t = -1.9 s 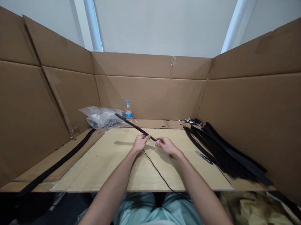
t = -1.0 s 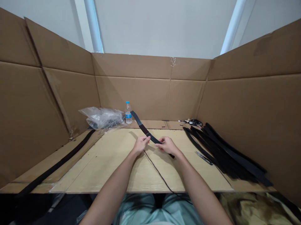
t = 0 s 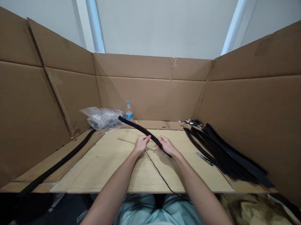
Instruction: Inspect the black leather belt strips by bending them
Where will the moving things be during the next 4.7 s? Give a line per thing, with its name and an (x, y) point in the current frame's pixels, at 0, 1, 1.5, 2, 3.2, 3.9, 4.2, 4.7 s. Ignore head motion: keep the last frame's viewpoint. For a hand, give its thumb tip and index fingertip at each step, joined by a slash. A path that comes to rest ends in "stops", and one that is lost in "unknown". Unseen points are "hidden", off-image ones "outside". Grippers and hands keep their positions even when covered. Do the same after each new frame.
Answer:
left hand: (151, 135)/(147, 142) (152, 136)/(147, 142) (152, 135)/(148, 142) (154, 138)/(149, 143) (154, 139)/(153, 141) stops
right hand: (155, 138)/(157, 143) (154, 141)/(155, 141) (153, 139)/(157, 141) (152, 148)/(157, 143) (151, 144)/(153, 140) (154, 142)/(154, 137) (153, 141)/(154, 140) (152, 145)/(153, 139)

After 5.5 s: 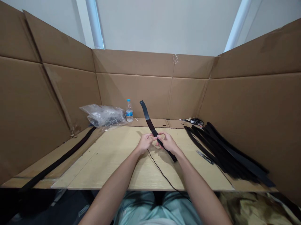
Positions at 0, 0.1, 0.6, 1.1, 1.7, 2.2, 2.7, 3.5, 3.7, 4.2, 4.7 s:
curved black strip with cord-wrapped section: (154, 132) (155, 132) (156, 134) (155, 132) (154, 131) (150, 133) (153, 133) (153, 132) (151, 134) (147, 141) (146, 150)
thin dark cord: (161, 170) (161, 170) (164, 171) (165, 169) (164, 169) (161, 170) (163, 169) (160, 168) (159, 169) (155, 172) (148, 180)
right hand: (155, 136)/(157, 136) (155, 136)/(155, 136) (158, 139)/(159, 140) (157, 135)/(159, 144) (157, 133)/(162, 144) (155, 140)/(154, 136) (155, 137)/(158, 140) (156, 138)/(156, 137) (154, 144)/(155, 138) (155, 148)/(153, 149) (152, 168)/(152, 156)

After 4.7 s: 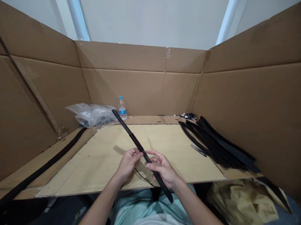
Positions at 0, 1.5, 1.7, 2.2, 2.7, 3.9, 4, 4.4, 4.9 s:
curved black strip with cord-wrapped section: (140, 148) (143, 152) (146, 154) (146, 155) (145, 151) (150, 155) (150, 154) (146, 153) (145, 153)
thin dark cord: (143, 179) (145, 183) stops
left hand: (145, 153)/(140, 157) (151, 160)/(144, 162) (151, 159)/(144, 164) (151, 162)/(147, 162) (150, 158)/(143, 163) (151, 160)/(144, 164) (150, 159)/(144, 164) (152, 160)/(147, 162) (150, 158)/(143, 164)
right hand: (147, 167)/(146, 154) (151, 171)/(151, 163) (151, 169)/(155, 167) (151, 176)/(151, 167) (154, 163)/(154, 163) (150, 175)/(157, 168) (151, 172)/(156, 166) (153, 167)/(153, 162) (155, 162)/(153, 164)

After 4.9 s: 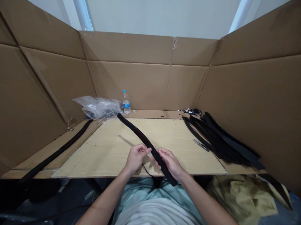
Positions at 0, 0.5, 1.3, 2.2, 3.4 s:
curved black strip with cord-wrapped section: (148, 144) (151, 146) (151, 121) (151, 122) (149, 123)
thin dark cord: (148, 173) (149, 173) (156, 158) stops
left hand: (153, 149)/(146, 155) (154, 150)/(148, 156) (155, 124)/(149, 127) (152, 126)/(147, 128) (152, 126)/(147, 129)
right hand: (157, 153)/(156, 155) (154, 163)/(159, 157) (153, 135)/(155, 128) (151, 132)/(154, 128) (151, 132)/(151, 128)

